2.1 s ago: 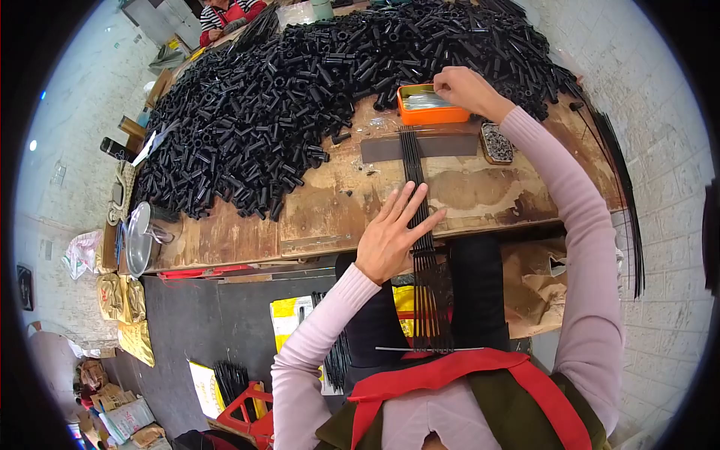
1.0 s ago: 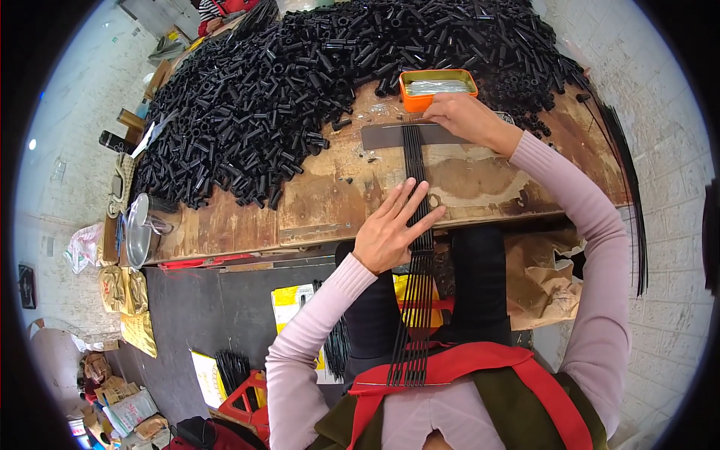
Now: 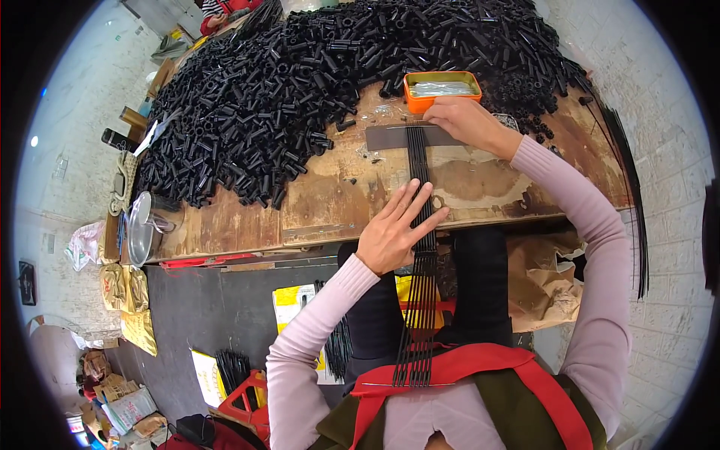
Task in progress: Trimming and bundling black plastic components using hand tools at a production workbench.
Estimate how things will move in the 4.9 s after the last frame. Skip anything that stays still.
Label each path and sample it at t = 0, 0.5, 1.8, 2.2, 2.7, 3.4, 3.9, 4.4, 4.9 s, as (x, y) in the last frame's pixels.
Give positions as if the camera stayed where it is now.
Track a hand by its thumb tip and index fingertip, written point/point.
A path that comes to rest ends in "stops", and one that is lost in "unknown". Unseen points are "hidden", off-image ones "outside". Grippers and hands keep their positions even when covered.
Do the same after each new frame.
bundle of black umbrella ribs: (424, 254) (424, 254) (502, 126) (453, 109) (527, 243) (426, 276) (422, 257) (428, 260) (420, 268)
black plastic runner tube: hidden hidden hidden hidden hidden hidden hidden (331, 129) (416, 176)
right hand: (436, 122)/(431, 117) (431, 120)/(429, 116) (544, 107)/(509, 127) (598, 237)/(618, 170) (570, 81)/(510, 136) (419, 292)/(414, 283) (408, 258)/(411, 259) (413, 250)/(415, 251) (435, 240)/(402, 254)

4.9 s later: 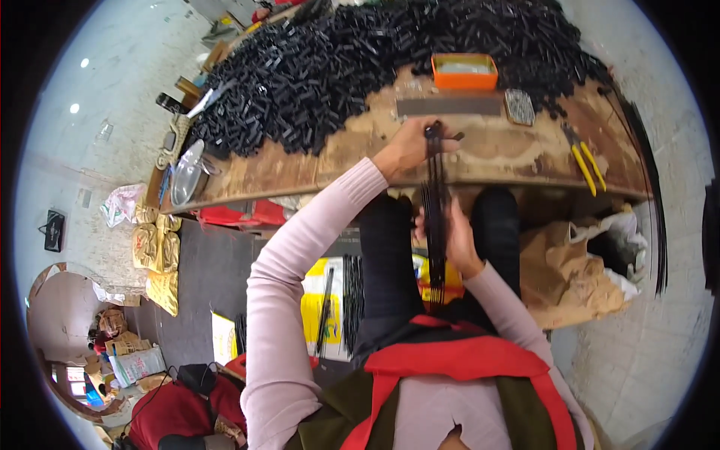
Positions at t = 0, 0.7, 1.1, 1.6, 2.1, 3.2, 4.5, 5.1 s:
bundle of black umbrella ribs: (436, 219) (435, 320) (433, 323) stops
black plastic runner tube: (434, 132) (350, 233) (359, 248) (357, 253) (357, 253) (360, 253) (366, 258) (378, 260)
small black plastic notch cap: hidden (364, 208) (379, 229) (383, 234) (382, 233) (390, 234) (397, 235) (402, 235)
left hand: (458, 148)/(450, 140) (359, 212)/(367, 207) (377, 234)/(385, 230) (378, 241)/(387, 235) (380, 242)/(377, 222) (386, 242)/(385, 221) (396, 251)/(396, 232) (394, 250)/(414, 243)
right hand: (453, 198)/(422, 210) (415, 273)/(414, 268) (415, 273)/(415, 270) (413, 281)/(414, 276) (416, 285)/(417, 280) (416, 283)/(417, 277) (416, 271)/(412, 261) (420, 273)/(414, 265)

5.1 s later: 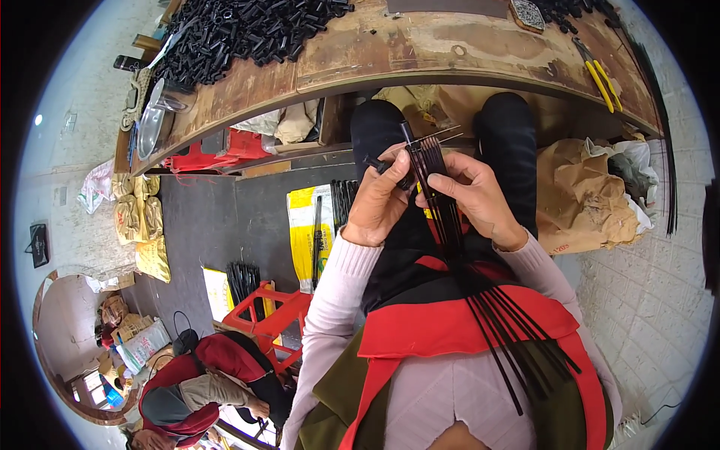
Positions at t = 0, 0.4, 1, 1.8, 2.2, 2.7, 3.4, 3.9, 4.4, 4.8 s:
bundle of black umbrella ribs: (452, 247) (452, 249) (451, 249) (450, 251) (450, 254) (449, 247) (447, 246) (446, 229) stops
black plastic runner tube: (379, 165) (378, 171) (401, 119) (403, 110) (405, 115) (398, 119) (398, 121) (391, 119) (393, 121) (397, 115)
left hand: (400, 151)/(421, 145) (401, 158)/(419, 145) (403, 120)/(415, 107) (405, 120)/(398, 105) (406, 127)/(406, 108) (403, 153)/(395, 133) (399, 151)/(383, 114) (402, 155)/(391, 115) (402, 157)/(394, 120) (404, 152)/(397, 119)
right hand: (434, 178)/(423, 171) (429, 181)/(416, 169) (431, 182)/(415, 157) (431, 181)/(418, 153) (434, 179)/(419, 153) (429, 175)/(415, 151) (430, 174)/(410, 160) (426, 177)/(408, 163) (427, 177)/(407, 162) (428, 174)/(410, 156)

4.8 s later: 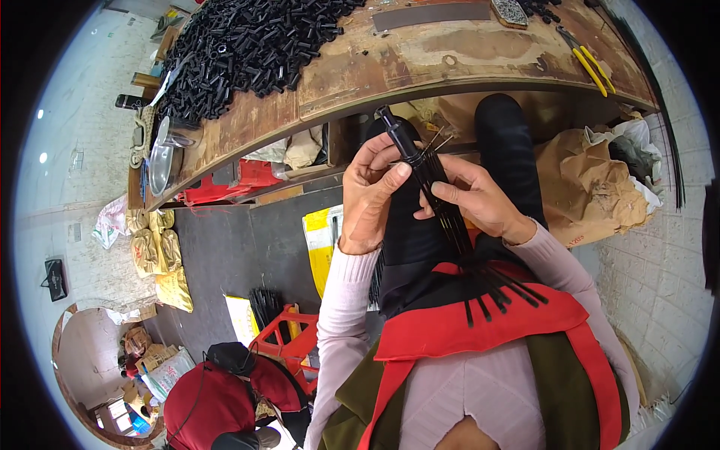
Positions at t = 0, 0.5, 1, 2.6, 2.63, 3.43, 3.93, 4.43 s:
bundle of black umbrella ribs: (456, 234) (433, 213) (413, 200) (384, 179) (384, 179) (385, 168) (390, 166) (388, 172)
black plastic runner tube: (398, 134) (383, 139) (368, 131) (373, 113) (374, 111) (379, 107) (385, 112) (380, 121)
small black plastic notch cap: hidden hidden (435, 125) (431, 139) (431, 139) (428, 133) (431, 130) (424, 135)
left hand: (409, 169)/(399, 137) (399, 179)/(392, 151) (388, 165)/(382, 137) (415, 161)/(395, 148) (415, 158)/(394, 146) (422, 146)/(411, 137) (427, 147)/(418, 137) (419, 156)/(416, 148)
right hand: (435, 187)/(415, 172) (425, 193)/(408, 171) (417, 182)/(412, 169) (415, 176)/(412, 164) (413, 177)/(411, 164) (417, 170)/(417, 160) (426, 161)/(422, 152) (422, 165)/(413, 166)

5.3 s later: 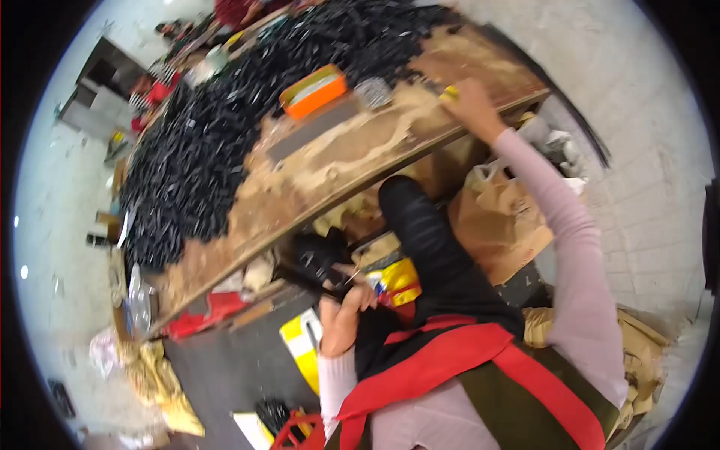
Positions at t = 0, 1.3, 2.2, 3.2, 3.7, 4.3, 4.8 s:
bundle of black umbrella ribs: (328, 290) (356, 310) (352, 306) (343, 295) (341, 296) (344, 290) (337, 294)
yellow-handled pliers: (448, 91) (415, 314) (394, 318) (376, 282) (361, 284) (342, 297) (346, 289)
black plastic runner tube: (323, 270) (356, 282) (344, 271) (326, 257) (325, 257) (330, 249) (327, 256)
left hand: (359, 286)/(357, 277) (384, 306)/(384, 266) (364, 304)/(372, 284) (355, 279)/(354, 273) (357, 280)/(355, 277) (362, 278)/(358, 272) (357, 279)/(353, 247)
right hand: (447, 102)/(456, 86) (441, 332)/(427, 303) (414, 283)/(448, 324) (420, 254)/(381, 237) (409, 240)/(366, 227) (408, 257)/(379, 234) (417, 255)/(379, 232)

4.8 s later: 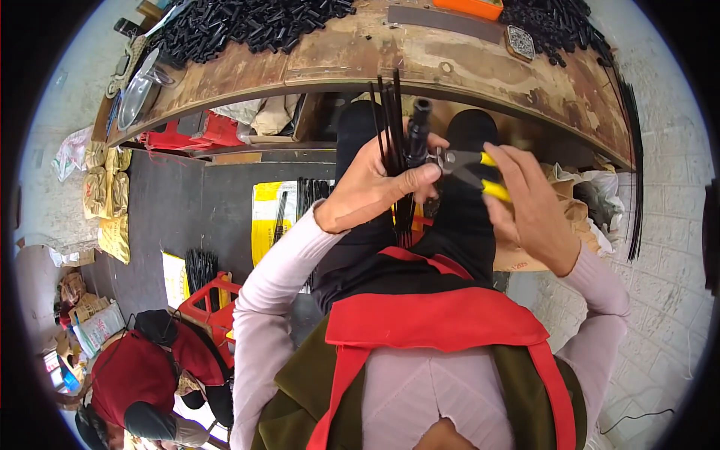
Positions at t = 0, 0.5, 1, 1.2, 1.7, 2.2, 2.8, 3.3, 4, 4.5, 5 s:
bundle of black umbrella ribs: (399, 174) (399, 174) (399, 178) (398, 187) (401, 183) (395, 168) (398, 131) (395, 157) (404, 179) stops
yellow-handled pliers: (481, 172) (482, 185) (477, 197) (472, 228) (469, 208) (469, 198) (514, 46) (545, 41) (490, 165) (481, 161) (472, 182)
black plastic runner tube: (419, 129) (417, 135) (414, 137) (416, 154) (416, 145) (402, 144) (397, 98) (396, 119) (420, 138) (422, 141) (417, 144)
left hand: (442, 172)/(445, 141) (443, 185)/(451, 162) (437, 185)/(445, 165) (434, 204)/(448, 181) (439, 192)/(437, 176) (431, 180)/(435, 163) (426, 120)/(426, 120) (429, 148)/(429, 141) (422, 170)/(446, 153) (423, 175)/(445, 151) (424, 178)/(446, 147)
right hand: (496, 192)/(493, 145) (503, 205)/(498, 169) (493, 226)/(481, 192) (481, 277)/(457, 252) (466, 218)/(456, 222) (458, 211)/(464, 225) (525, 55)/(524, 48) (527, 37)/(523, 41) (450, 176)/(451, 170) stops

